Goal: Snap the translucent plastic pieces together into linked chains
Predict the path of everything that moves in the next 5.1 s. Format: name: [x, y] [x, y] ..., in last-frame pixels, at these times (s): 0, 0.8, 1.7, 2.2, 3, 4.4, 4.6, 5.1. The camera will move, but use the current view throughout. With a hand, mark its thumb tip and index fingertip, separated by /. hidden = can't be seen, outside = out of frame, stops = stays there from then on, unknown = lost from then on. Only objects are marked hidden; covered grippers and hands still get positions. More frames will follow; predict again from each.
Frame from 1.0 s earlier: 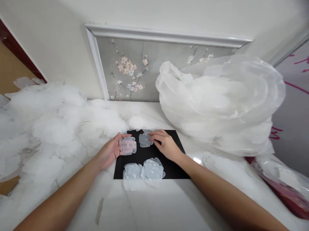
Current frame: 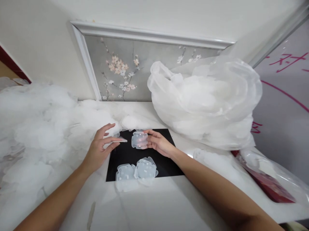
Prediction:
translucent plastic piece: [119, 140] [119, 152] hidden hidden hidden hidden hidden hidden
translucent plastic piece: hidden hidden hidden [126, 149] [135, 141] stops
left hand: [118, 144]/[120, 140] [121, 145]/[124, 139] [117, 136]/[128, 140] [116, 138]/[118, 132] [107, 132]/[119, 132] [105, 132]/[118, 132] [101, 131]/[117, 130] [110, 147]/[118, 127]
right hand: [145, 138]/[143, 134] [144, 141]/[143, 140] [148, 124]/[144, 123] [127, 151]/[129, 138] [140, 144]/[138, 135] [147, 149]/[137, 133] stops

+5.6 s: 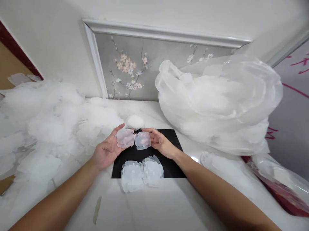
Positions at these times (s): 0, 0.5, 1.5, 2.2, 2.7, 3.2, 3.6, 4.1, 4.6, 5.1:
translucent plastic piece: [125, 138] [125, 137] [125, 140] [127, 135] [124, 139] [125, 140] [130, 162] hidden hidden hidden
translucent plastic piece: [142, 140] [142, 140] [143, 142] [145, 135] [145, 135] [150, 140] [149, 164] hidden hidden hidden
translucent plastic piece: hidden hidden hidden hidden hidden hidden hidden [146, 129] [134, 147] [142, 139]
left hand: [113, 151]/[125, 124] [114, 150]/[125, 125] [119, 153]/[128, 128] [125, 135]/[127, 133] [117, 130]/[126, 131] [117, 129]/[126, 131] [134, 165]/[138, 160] [135, 152]/[137, 155] [133, 148]/[130, 143] [125, 136]/[127, 135]
right hand: [152, 148]/[143, 132] [148, 147]/[143, 131] [147, 145]/[142, 136] [150, 134]/[146, 130] [158, 126]/[146, 131] [147, 137]/[149, 131] [142, 167]/[145, 166] [151, 132]/[147, 129] [135, 144]/[136, 147] [147, 138]/[144, 134]

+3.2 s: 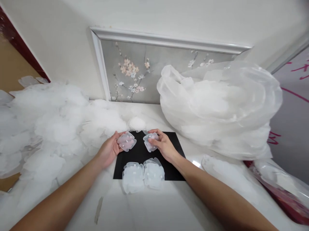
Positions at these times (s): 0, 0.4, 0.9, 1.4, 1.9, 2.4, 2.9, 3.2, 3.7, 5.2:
translucent plastic piece: [127, 141] [132, 163] hidden hidden hidden hidden hidden hidden hidden hidden
translucent plastic piece: [151, 142] [150, 166] hidden hidden hidden hidden hidden hidden hidden hidden
translucent plastic piece: hidden hidden hidden [128, 148] [128, 142] [127, 142] [127, 144] [127, 143] [128, 142] [127, 146]
translucent plastic piece: hidden hidden [148, 131] [136, 148] [144, 140] [145, 141] [146, 143] stops
left hand: [119, 130]/[128, 132] [135, 166]/[140, 161] [137, 153]/[138, 156] [134, 149]/[132, 144] [127, 137]/[129, 136] [116, 131]/[127, 135] [115, 129]/[125, 134] [114, 129]/[126, 133] [114, 129]/[127, 132] [124, 134]/[131, 136]
right hand: [149, 139]/[150, 133] [143, 168]/[146, 167] [153, 134]/[148, 131] [137, 145]/[138, 148] [148, 139]/[146, 136] [152, 131]/[145, 134] [153, 139]/[148, 132] [153, 149]/[147, 132] [156, 153]/[147, 131] [155, 135]/[150, 135]

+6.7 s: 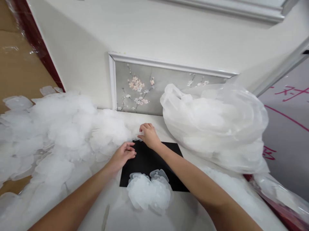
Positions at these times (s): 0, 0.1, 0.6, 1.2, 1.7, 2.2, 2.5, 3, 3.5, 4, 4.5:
translucent plastic piece: hidden [128, 142] [137, 156] [138, 145] [136, 149] [136, 149] [136, 150] [136, 150] [136, 150] [135, 147] [135, 150]
translucent plastic piece: [139, 134] [139, 137] [142, 156] [152, 149] [152, 148] [152, 149] [152, 149] [152, 150] [152, 149] [150, 148] [153, 145]
left hand: [137, 151]/[135, 146] [135, 148]/[131, 141] [141, 152]/[141, 147] [135, 142]/[134, 146] [138, 148]/[134, 139] [133, 144]/[134, 141] [133, 145]/[133, 141] [133, 144]/[133, 141] [133, 151]/[137, 140] [133, 147]/[134, 148] [130, 140]/[136, 143]
right hand: [139, 136]/[139, 133] [138, 139]/[139, 136] [144, 155]/[147, 151] [156, 144]/[157, 144] [159, 139]/[153, 142] [160, 138]/[154, 143] [160, 138]/[153, 143] [159, 139]/[152, 143] [160, 139]/[152, 140] [156, 152]/[148, 145] [158, 139]/[153, 140]

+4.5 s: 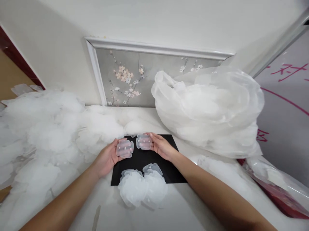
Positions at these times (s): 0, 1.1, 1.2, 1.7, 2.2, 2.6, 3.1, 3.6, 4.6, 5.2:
translucent plastic piece: hidden hidden hidden [125, 145] [124, 146] [128, 153] stops
translucent plastic piece: hidden [131, 129] [133, 131] [144, 145] [143, 147] [144, 146] [144, 147] stops
left hand: [119, 138]/[127, 140] [125, 145]/[125, 143] [122, 142]/[123, 140] [122, 147]/[127, 141] [123, 150]/[126, 151] [128, 145]/[129, 144] [120, 139]/[129, 142] stops
right hand: [149, 134]/[145, 136] [129, 132]/[132, 125] [130, 135]/[133, 128] [144, 141]/[146, 140] [153, 130]/[143, 139] [153, 130]/[144, 139] [153, 131]/[144, 140] [152, 132]/[144, 140] outside unknown

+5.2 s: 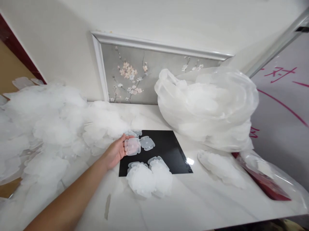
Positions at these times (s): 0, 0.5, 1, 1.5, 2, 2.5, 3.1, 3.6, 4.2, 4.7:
translucent plastic piece: [132, 146] [132, 146] [132, 146] [134, 137] [134, 144] [140, 156] hidden hidden hidden hidden
translucent plastic piece: [147, 143] [147, 143] [147, 143] [150, 139] [150, 138] [161, 147] hidden hidden hidden hidden
translucent plastic piece: hidden hidden hidden hidden hidden hidden [138, 133] [151, 143] [150, 138] [150, 139]
left hand: [127, 134]/[134, 137] [126, 134]/[134, 137] [127, 134]/[134, 137] [134, 141]/[136, 140] [127, 136]/[135, 138] [141, 153]/[144, 148] [136, 146]/[135, 146] [124, 131]/[127, 135] [126, 129]/[132, 131] [127, 130]/[133, 132]

